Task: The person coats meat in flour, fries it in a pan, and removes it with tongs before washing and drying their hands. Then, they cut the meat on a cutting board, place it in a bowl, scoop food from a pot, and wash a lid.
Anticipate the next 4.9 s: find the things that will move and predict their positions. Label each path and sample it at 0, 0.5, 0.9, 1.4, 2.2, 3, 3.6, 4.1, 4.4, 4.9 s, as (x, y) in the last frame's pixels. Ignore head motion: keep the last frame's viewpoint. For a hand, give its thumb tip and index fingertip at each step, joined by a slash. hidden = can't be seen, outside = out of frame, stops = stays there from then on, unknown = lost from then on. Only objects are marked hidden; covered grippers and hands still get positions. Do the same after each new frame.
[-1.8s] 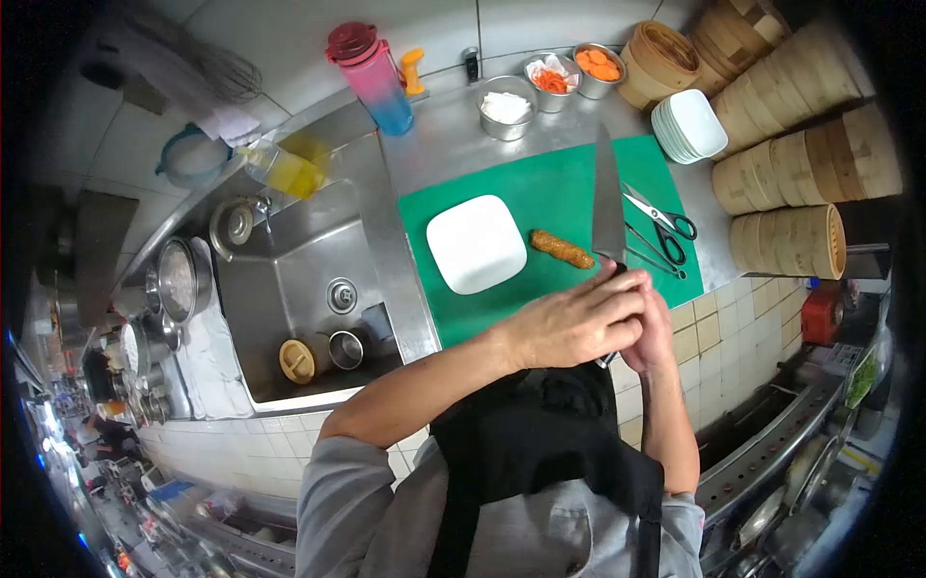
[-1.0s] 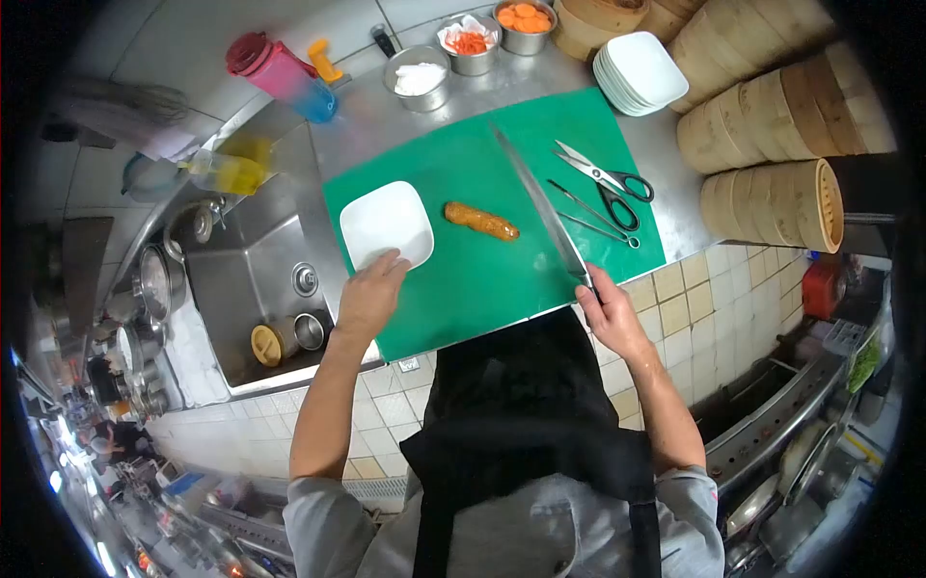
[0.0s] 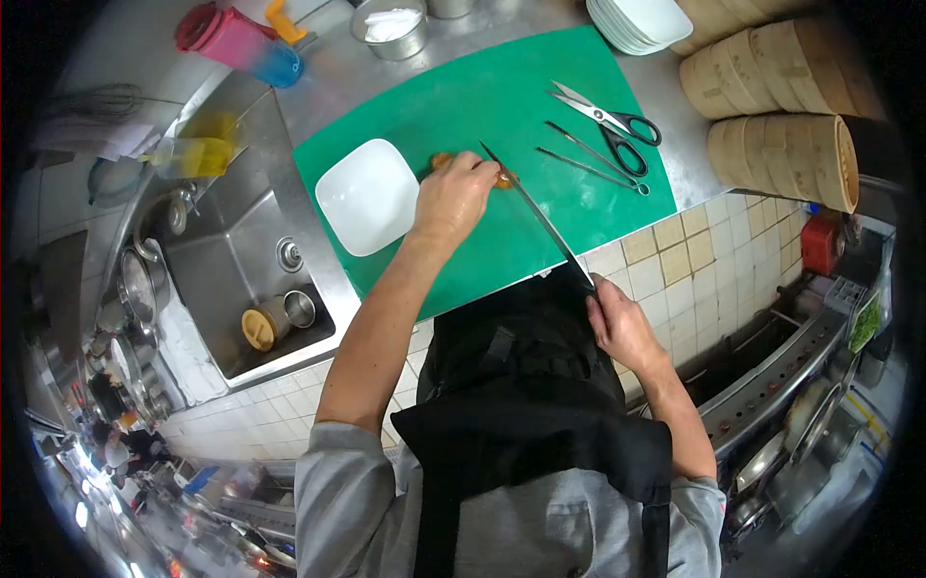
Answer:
large chef's knife: (551, 231) (543, 222) (520, 195) (527, 204) (541, 224) (518, 192) (523, 211) (519, 210) (496, 184) (508, 197)
left hand: (493, 181)/(494, 170) (492, 179)/(491, 170) (484, 182)/(491, 171) (486, 181)/(483, 174) (487, 175)/(488, 170) (478, 171)/(479, 165) (459, 172)/(465, 161) (460, 170)/(463, 159) (460, 170)/(464, 160) (453, 172)/(450, 153)
right hand: (592, 302)/(591, 278) (586, 294)/(583, 266) (561, 269)/(560, 245) (564, 278)/(567, 257) (579, 299)/(582, 280) (566, 262)/(567, 247) (561, 279)/(572, 269) (560, 282)/(570, 274) (534, 253)/(542, 245) (544, 266)/(557, 262)

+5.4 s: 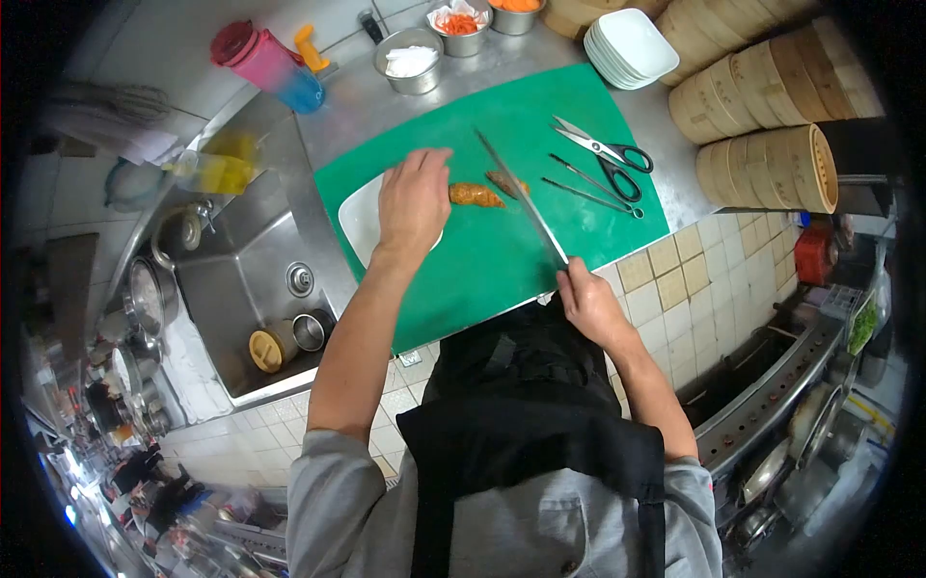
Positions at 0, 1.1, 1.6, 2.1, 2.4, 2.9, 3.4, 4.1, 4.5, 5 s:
large chef's knife: (535, 214) (555, 229) (536, 228) (527, 232) (529, 240) (507, 220) (516, 222) (500, 222) (498, 223) (501, 205)
left hand: (446, 175)/(447, 161) (497, 198)/(502, 166) (467, 194)/(466, 183) (475, 196)/(475, 189) (473, 194)/(474, 190) (468, 192)/(467, 190) (427, 163)/(422, 157) (460, 192)/(453, 185) (461, 193)/(455, 183) (433, 181)/(427, 178)
right hand: (561, 277)/(573, 275) (581, 285)/(590, 281) (572, 286)/(583, 284) (561, 291)/(571, 290) (564, 303)/(573, 298) (537, 275)/(544, 273) (545, 283)/(556, 281) (532, 281)/(538, 277) (533, 283)/(535, 277) (526, 271)/(536, 267)

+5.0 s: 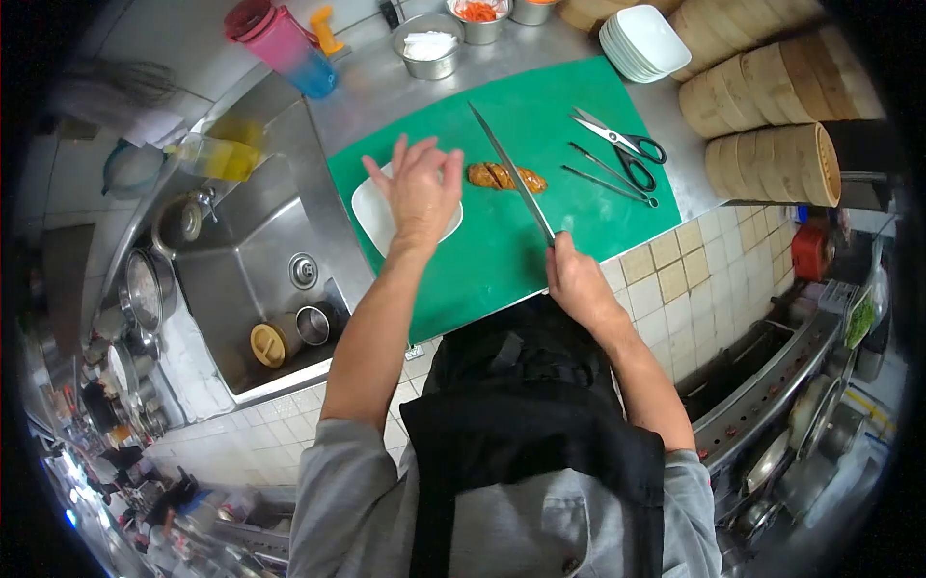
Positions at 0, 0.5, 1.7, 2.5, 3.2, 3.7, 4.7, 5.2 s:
large chef's knife: (524, 191) (510, 207) (502, 197) (553, 166) (543, 161) stops
golden fried meat piece: (506, 178) (509, 177) (505, 174) (509, 170) (508, 177) (411, 208) stops
left hand: (459, 164)/(451, 161) (472, 183)/(469, 175) (469, 179)/(471, 176) (477, 159)/(474, 144) (483, 184)/(498, 161) (386, 219)/(396, 197) (392, 356)/(399, 359) (326, 306)/(355, 312)
right hand: (551, 256)/(561, 252) (543, 272)/(552, 267) (536, 254)/(544, 249) (588, 216)/(590, 189) (526, 197)/(525, 168) (432, 220)/(424, 195) (469, 240)/(452, 214) (458, 247)/(441, 230)

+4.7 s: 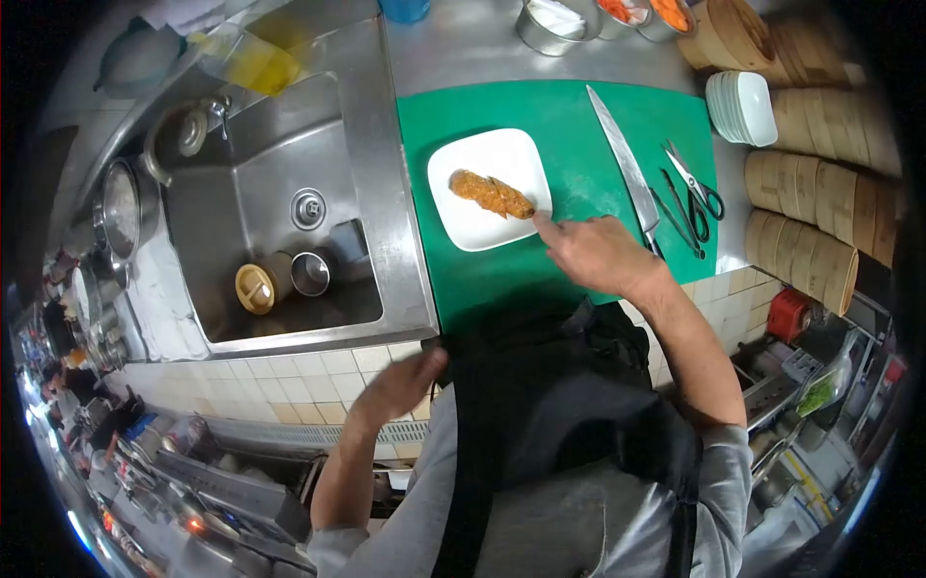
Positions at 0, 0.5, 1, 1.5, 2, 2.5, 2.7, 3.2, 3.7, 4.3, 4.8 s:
white square dish: (489, 189) (489, 189) (490, 192) (464, 255) (381, 484) (337, 530) (316, 534) (273, 539) (249, 540) (198, 518) (184, 511)
golden fried meat piece: (492, 195) (492, 195) (490, 198) (467, 259) (391, 474) (343, 524) (322, 529) (277, 534) (251, 536) (199, 515) (185, 508)
thin metal tongs: (680, 217) (680, 217) (680, 217) (679, 216) (679, 156) (375, 318) (318, 361) (217, 421) (198, 457) (183, 412) (152, 444)
left hand: (440, 355)/(434, 350) (378, 289)/(401, 295) (466, 229)/(462, 243) (442, 309)/(457, 308) (412, 493)/(426, 484) (366, 537)/(372, 530) (344, 541)/(348, 534) (294, 544)/(294, 536) (262, 545)/(260, 538) (208, 523)/(207, 518) (191, 514)/(189, 509)
right hand: (558, 251)/(547, 217) (544, 255)/(529, 230) (686, 254)/(690, 234) (700, 262)/(714, 237) (692, 201)/(693, 185) (392, 373)/(384, 354) (329, 400)/(323, 389) (206, 436)/(203, 430) (190, 471)/(186, 468) (169, 422)/(168, 418) (145, 453)/(144, 450)

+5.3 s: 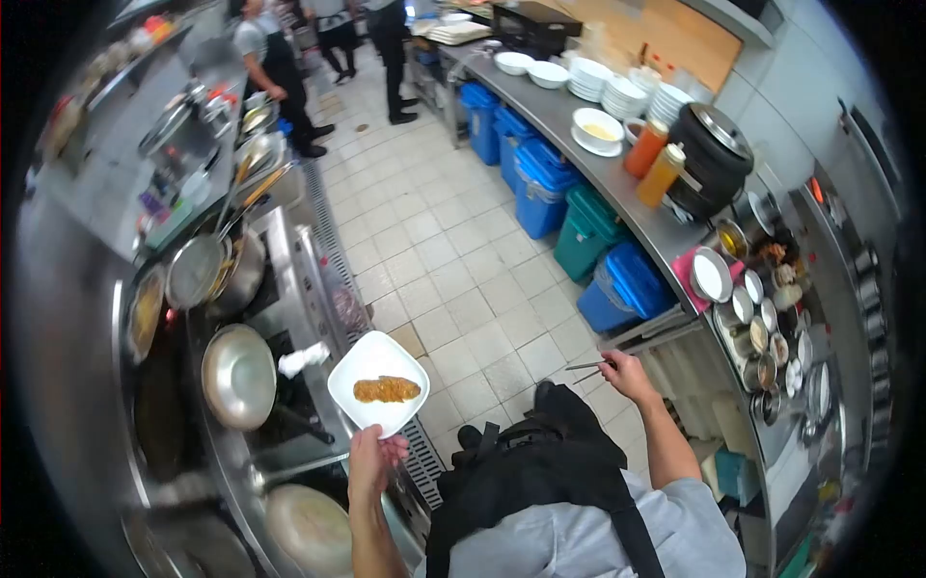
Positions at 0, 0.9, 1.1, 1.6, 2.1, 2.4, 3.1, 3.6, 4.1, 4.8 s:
white square dish: (379, 383) (528, 115) (535, 108) (545, 93) (545, 93) (545, 93) (545, 93) hidden hidden hidden
golden fried meat piece: (386, 389) (529, 120) (537, 114) (546, 97) (546, 97) (546, 97) (546, 97) hidden hidden hidden
thin metal tongs: (587, 370) (601, 258) (596, 249) (574, 205) (506, 180) (410, 181) (224, 220) (225, 224) hidden hidden
left hand: (377, 427)/(393, 426) (529, 123)/(535, 129) (535, 115)/(542, 121) (512, 106)/(516, 128) (440, 241)/(438, 265) (479, 403)/(457, 419) (476, 468)/(485, 480) (538, 385)/(559, 402) (548, 383)/(570, 392) outside/(594, 572)
right hand: (602, 367)/(604, 359) (612, 261)/(615, 260) (608, 249)/(611, 251) (584, 207)/(587, 204) (512, 168)/(507, 166) (420, 160)/(414, 159) (231, 196)/(231, 192) (230, 211)/(225, 210) (339, 286)/(345, 291) (481, 536)/(480, 536)

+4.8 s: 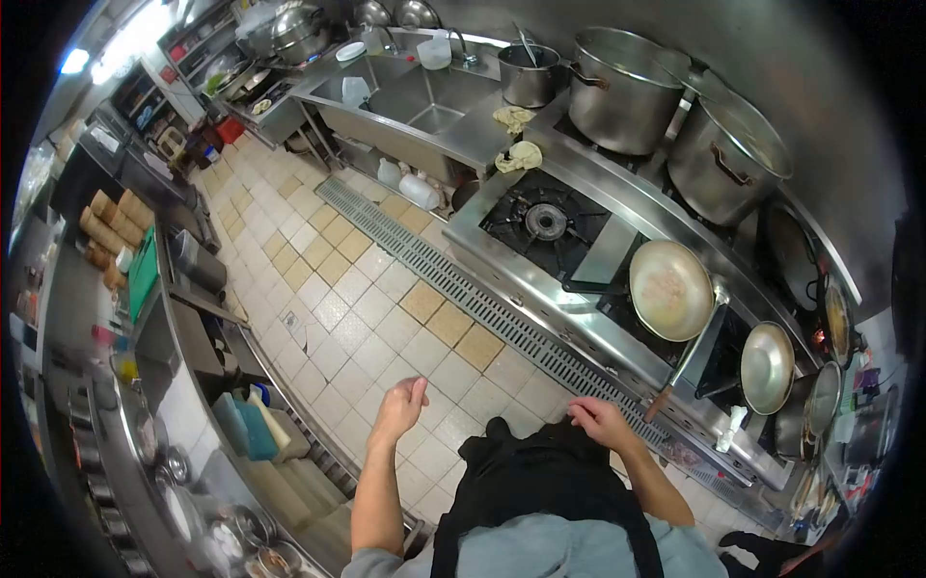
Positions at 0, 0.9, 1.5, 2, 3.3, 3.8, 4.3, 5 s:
black-handled frying pan: (671, 290) (671, 290) (671, 290) (671, 290) (542, 171) (468, 111) (448, 97) (445, 92)
long-handled mesh strainer: hidden hidden hidden (503, 30) (409, 77) (392, 73) (402, 88) (403, 90)
left hand: (427, 386)/(421, 385) (459, 72)/(458, 65) (491, 55)/(491, 56) (429, 30)/(432, 34) (363, 110)/(367, 114) (354, 105)/(358, 110) (370, 113)/(374, 119) (372, 117)/(377, 122)
right hand: (575, 411)/(571, 406) (466, 201)/(464, 199) (501, 268)/(501, 270) (597, 305)/(592, 309) (452, 180)/(459, 182) (416, 121)/(420, 122) (403, 104)/(408, 105) (402, 104)/(407, 105)

